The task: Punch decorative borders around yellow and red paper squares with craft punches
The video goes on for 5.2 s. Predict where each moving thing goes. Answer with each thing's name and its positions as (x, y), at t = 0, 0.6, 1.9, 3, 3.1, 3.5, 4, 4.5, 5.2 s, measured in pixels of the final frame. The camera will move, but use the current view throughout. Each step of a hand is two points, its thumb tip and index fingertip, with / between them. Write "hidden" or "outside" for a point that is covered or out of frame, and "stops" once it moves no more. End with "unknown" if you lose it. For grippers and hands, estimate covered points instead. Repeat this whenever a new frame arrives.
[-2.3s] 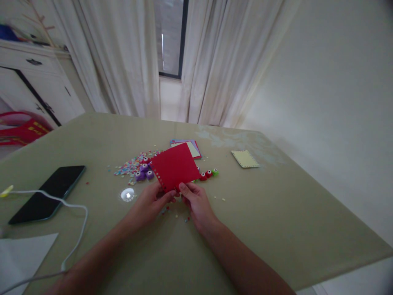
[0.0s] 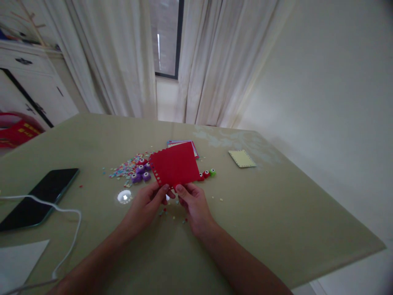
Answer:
red paper square: (175, 165) (176, 167) (108, 148) (151, 165) (151, 165) (163, 172) (160, 177) (165, 178) (167, 181)
red craft punch: (177, 188) (179, 189) (181, 183) (183, 177) stops
left hand: (171, 187)/(172, 196) (171, 187)/(173, 197) (127, 167)/(135, 178) (161, 180)/(157, 197) (163, 181)/(160, 199) (172, 189)/(169, 197) (171, 189)/(169, 196) (174, 191)/(174, 189) (173, 192)/(175, 191)
right hand: (175, 186)/(175, 190) (176, 185)/(177, 192) (183, 185)/(176, 181) (176, 187)/(174, 190) (178, 189)/(178, 187) (181, 187)/(182, 186) (179, 190)/(179, 184) (180, 189)/(182, 184) (179, 188)/(180, 187)

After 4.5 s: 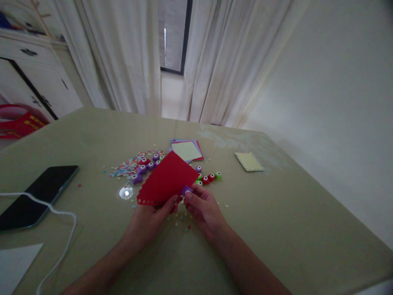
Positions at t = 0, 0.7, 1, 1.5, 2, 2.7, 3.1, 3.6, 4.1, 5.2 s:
red paper square: (168, 179) (170, 183) (168, 186) (146, 169) (115, 162) (147, 175) (158, 183) stops
purple craft punch: hidden hidden hidden hidden (166, 165) (186, 195) (188, 195) (185, 195) (187, 193) (190, 189)
left hand: (177, 194)/(177, 192) (177, 196)/(179, 194) (177, 197)/(178, 198) (162, 181)/(162, 186) (133, 170)/(140, 176) (166, 185)/(163, 200) (172, 194)/(162, 210) (172, 192)/(166, 207) (175, 196)/(168, 204) (177, 195)/(172, 200)
right hand: (184, 194)/(186, 187) (183, 193)/(183, 190) (182, 193)/(183, 190) (188, 191)/(183, 185) (165, 171)/(164, 162) (178, 201)/(185, 188) (179, 202)/(189, 189) (179, 203)/(188, 189) (182, 198)/(190, 188) (186, 192)/(191, 185)

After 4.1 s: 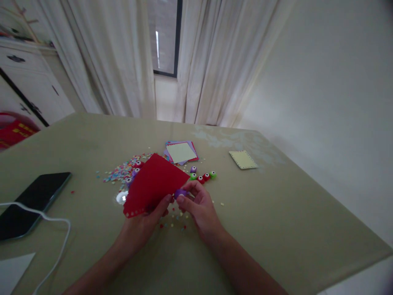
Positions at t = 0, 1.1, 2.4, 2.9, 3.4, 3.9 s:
red paper square: (154, 185) (151, 185) (160, 184) (162, 184) (155, 181) (126, 170)
left hand: (169, 198)/(163, 207) (171, 197)/(167, 202) (172, 198)/(173, 197) (172, 200)/(174, 192) (171, 197)/(168, 202) (151, 181)/(154, 188)
right hand: (176, 199)/(184, 190) (180, 193)/(185, 186) (177, 197)/(176, 196) (177, 197)/(177, 197) (178, 196)/(180, 191) (182, 199)/(176, 193)

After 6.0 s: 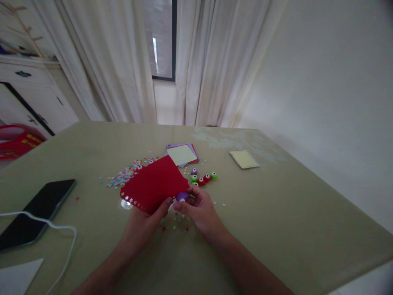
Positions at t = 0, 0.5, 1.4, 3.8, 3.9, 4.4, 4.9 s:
red paper square: (154, 184) (159, 185) (162, 185) hidden (119, 168) (98, 166) (85, 168)
purple craft punch: (182, 197) (181, 196) (181, 196) (197, 186) (198, 187) (201, 191) (204, 196)
right hand: (172, 206)/(178, 193) (178, 199)/(178, 196) (177, 196)/(179, 195) (195, 183)/(193, 174) (195, 182)/(194, 174) (194, 181)/(192, 177) (161, 188)/(158, 176)

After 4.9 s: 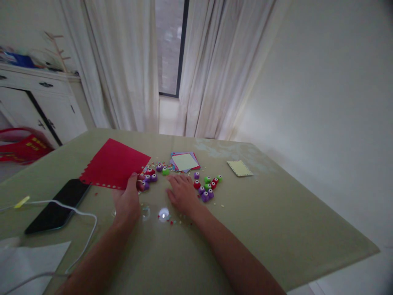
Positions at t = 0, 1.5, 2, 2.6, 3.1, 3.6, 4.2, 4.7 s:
red paper square: (114, 165) (165, 179) (163, 181) (167, 181) stops
left hand: (137, 172)/(139, 177) (177, 193)/(172, 201) (178, 195)/(176, 200) stops
right hand: (168, 188)/(166, 178) (181, 196)/(188, 188) (188, 188)/(189, 184) (187, 189)/(186, 190) stops

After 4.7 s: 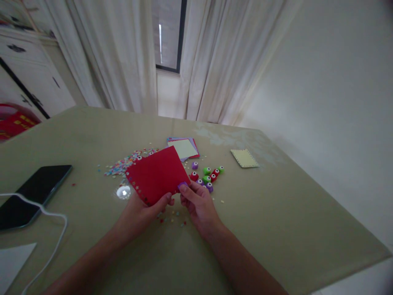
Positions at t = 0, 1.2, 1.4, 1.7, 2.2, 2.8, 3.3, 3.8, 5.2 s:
red paper square: (158, 175) (159, 175) (159, 175) (159, 175) (158, 175) (159, 177) (140, 164) (151, 163) (120, 149)
purple craft punch: (182, 187) (183, 187) (183, 187) (182, 187) (183, 187) (184, 189) (181, 193) hidden (192, 184)
left hand: (171, 193)/(169, 195) (171, 193)/(169, 197) (171, 194)/(169, 196) (171, 193)/(170, 195) (171, 194)/(169, 197) (171, 195)/(170, 197) (158, 180)/(159, 189) (158, 177)/(157, 191) (133, 166)/(140, 167)
right hand: (180, 186)/(179, 187) (179, 185)/(180, 189) (179, 186)/(180, 189) (179, 186)/(180, 189) (179, 186)/(180, 188) (179, 187)/(181, 191) (175, 198)/(176, 189) (178, 183)/(183, 170) (156, 186)/(150, 177)

